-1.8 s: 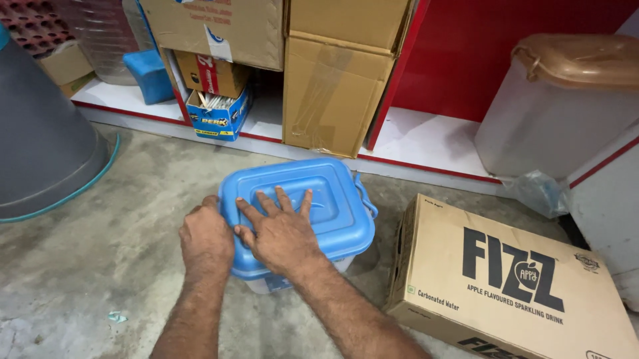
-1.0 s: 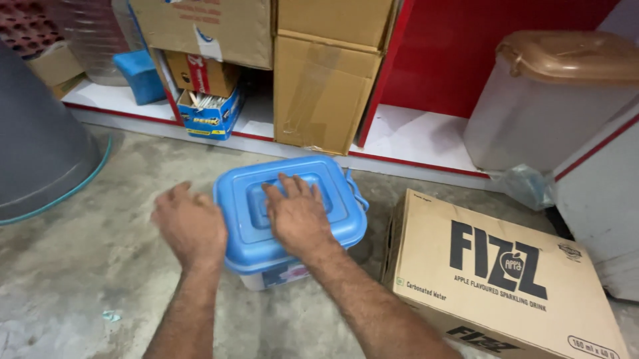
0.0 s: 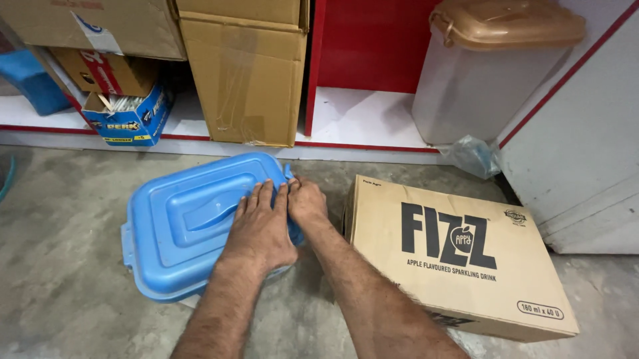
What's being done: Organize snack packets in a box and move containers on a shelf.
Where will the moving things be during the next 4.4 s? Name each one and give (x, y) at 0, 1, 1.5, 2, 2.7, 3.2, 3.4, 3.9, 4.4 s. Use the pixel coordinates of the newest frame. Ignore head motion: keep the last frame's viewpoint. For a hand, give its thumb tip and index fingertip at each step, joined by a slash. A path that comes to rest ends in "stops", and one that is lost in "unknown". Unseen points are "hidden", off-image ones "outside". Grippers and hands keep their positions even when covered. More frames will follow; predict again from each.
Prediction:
blue plastic lid: (208, 221) (208, 221) (208, 221) (200, 219) (196, 201) (217, 184) (202, 176) (196, 171) (202, 169)
left hand: (291, 245)/(280, 183) (281, 266)/(283, 187) (272, 267)/(274, 194) (271, 264)/(270, 202) (269, 225)/(269, 174) (163, 208)/(134, 182) (149, 190)/(118, 170) (158, 186)/(106, 175) (136, 183)/(114, 182)
right hand: (293, 179)/(294, 177) (304, 192)/(315, 180) (294, 193)/(299, 191) (273, 184)/(297, 187) (281, 166)/(292, 163) (299, 158)/(295, 164) (298, 147)/(288, 154) (297, 146)/(301, 149) (303, 169)/(310, 171)

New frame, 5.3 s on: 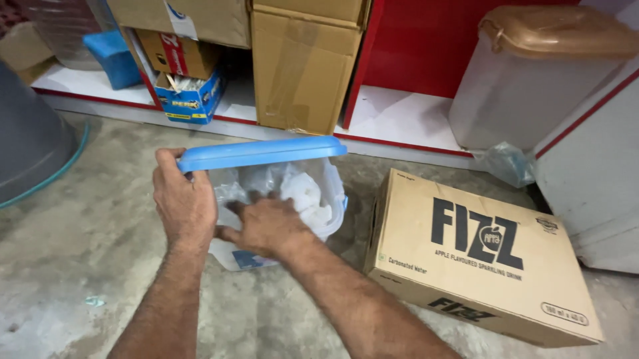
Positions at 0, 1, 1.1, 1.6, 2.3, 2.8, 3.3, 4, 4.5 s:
blue plastic lid: (262, 154) (262, 164) (263, 164) (259, 172) (266, 184) (265, 187) (263, 190) (267, 193) (268, 191)
left hand: (194, 159)/(182, 154) (201, 178)/(184, 168) (204, 176)/(185, 167) (191, 194)/(187, 177) (204, 191)/(185, 194) (219, 199)/(196, 184) (217, 199)/(209, 178) (220, 201)/(207, 182) (256, 197)/(248, 181)
right hand: (216, 233)/(232, 209) (366, 158)/(335, 159) (358, 152)/(331, 161) (329, 158)/(346, 163) (321, 176)/(348, 179) (313, 191)/(331, 166) (300, 194)/(301, 172) (305, 191)/(324, 164) (308, 187)/(327, 160)

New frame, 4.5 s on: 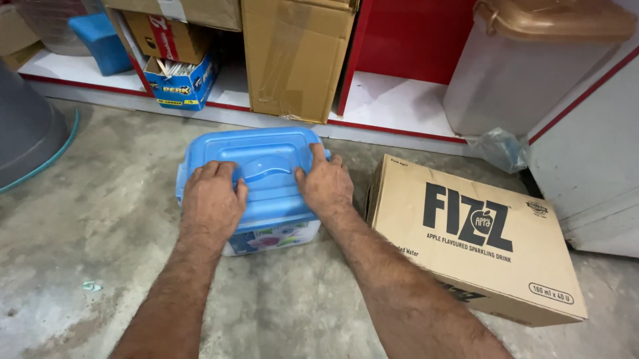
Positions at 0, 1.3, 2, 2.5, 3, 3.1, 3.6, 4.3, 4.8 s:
left hand: (242, 182)/(233, 166) (277, 186)/(264, 163) (285, 192)/(273, 167) (283, 192)/(272, 168) (281, 193)/(271, 166) (280, 193)/(270, 167) (283, 190)/(271, 164) (286, 185)/(274, 164) (267, 184)/(261, 156)
right hand: (296, 171)/(316, 143) (295, 167)/(328, 149) (292, 167)/(334, 156) (294, 169)/(335, 162) (293, 170)/(328, 163) (295, 170)/(327, 165) (291, 173)/(326, 150) (287, 176)/(320, 150) (277, 176)/(295, 144)

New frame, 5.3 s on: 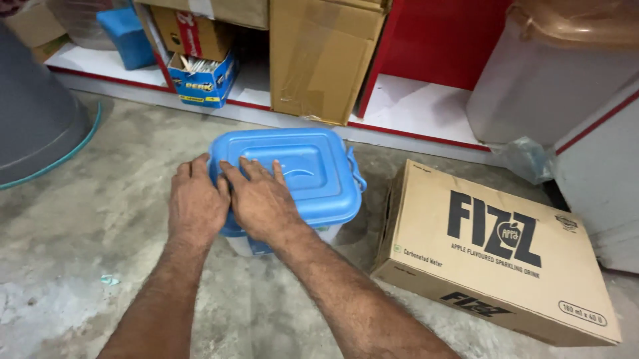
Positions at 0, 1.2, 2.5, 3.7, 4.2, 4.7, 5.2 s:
blue plastic lid: (285, 179) (285, 179) (285, 179) (285, 179) (279, 174) (291, 161) (322, 141)
clear plastic container with floral label: (285, 225) (285, 225) (285, 225) (285, 225) (278, 224) (288, 212) (315, 194)
left hand: (223, 178)/(204, 155) (223, 178)/(184, 168) (239, 190)/(196, 172) (256, 231)/(259, 186) (255, 219)/(266, 185) (272, 196)/(277, 176) (298, 189)/(309, 150)
right hand: (230, 186)/(225, 161) (227, 195)/(226, 166) (279, 181)/(295, 155) (292, 233)/(293, 186) (291, 232)/(290, 189) (304, 221)/(303, 177) (331, 205)/(335, 152)

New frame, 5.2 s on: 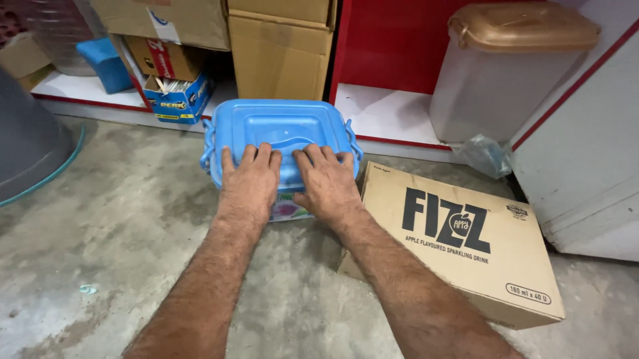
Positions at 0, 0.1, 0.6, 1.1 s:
blue plastic lid: (280, 142) (286, 137) (299, 125) (280, 143)
clear plastic container with floral label: (283, 191) (288, 188) (301, 178) (286, 194)
left hand: (267, 188)/(275, 153) (272, 180)/(280, 151) (288, 181)/(288, 139) (272, 194)/(271, 153)
right hand: (298, 201)/(296, 153) (302, 200)/(302, 151) (317, 182)/(354, 128) (302, 194)/(342, 141)

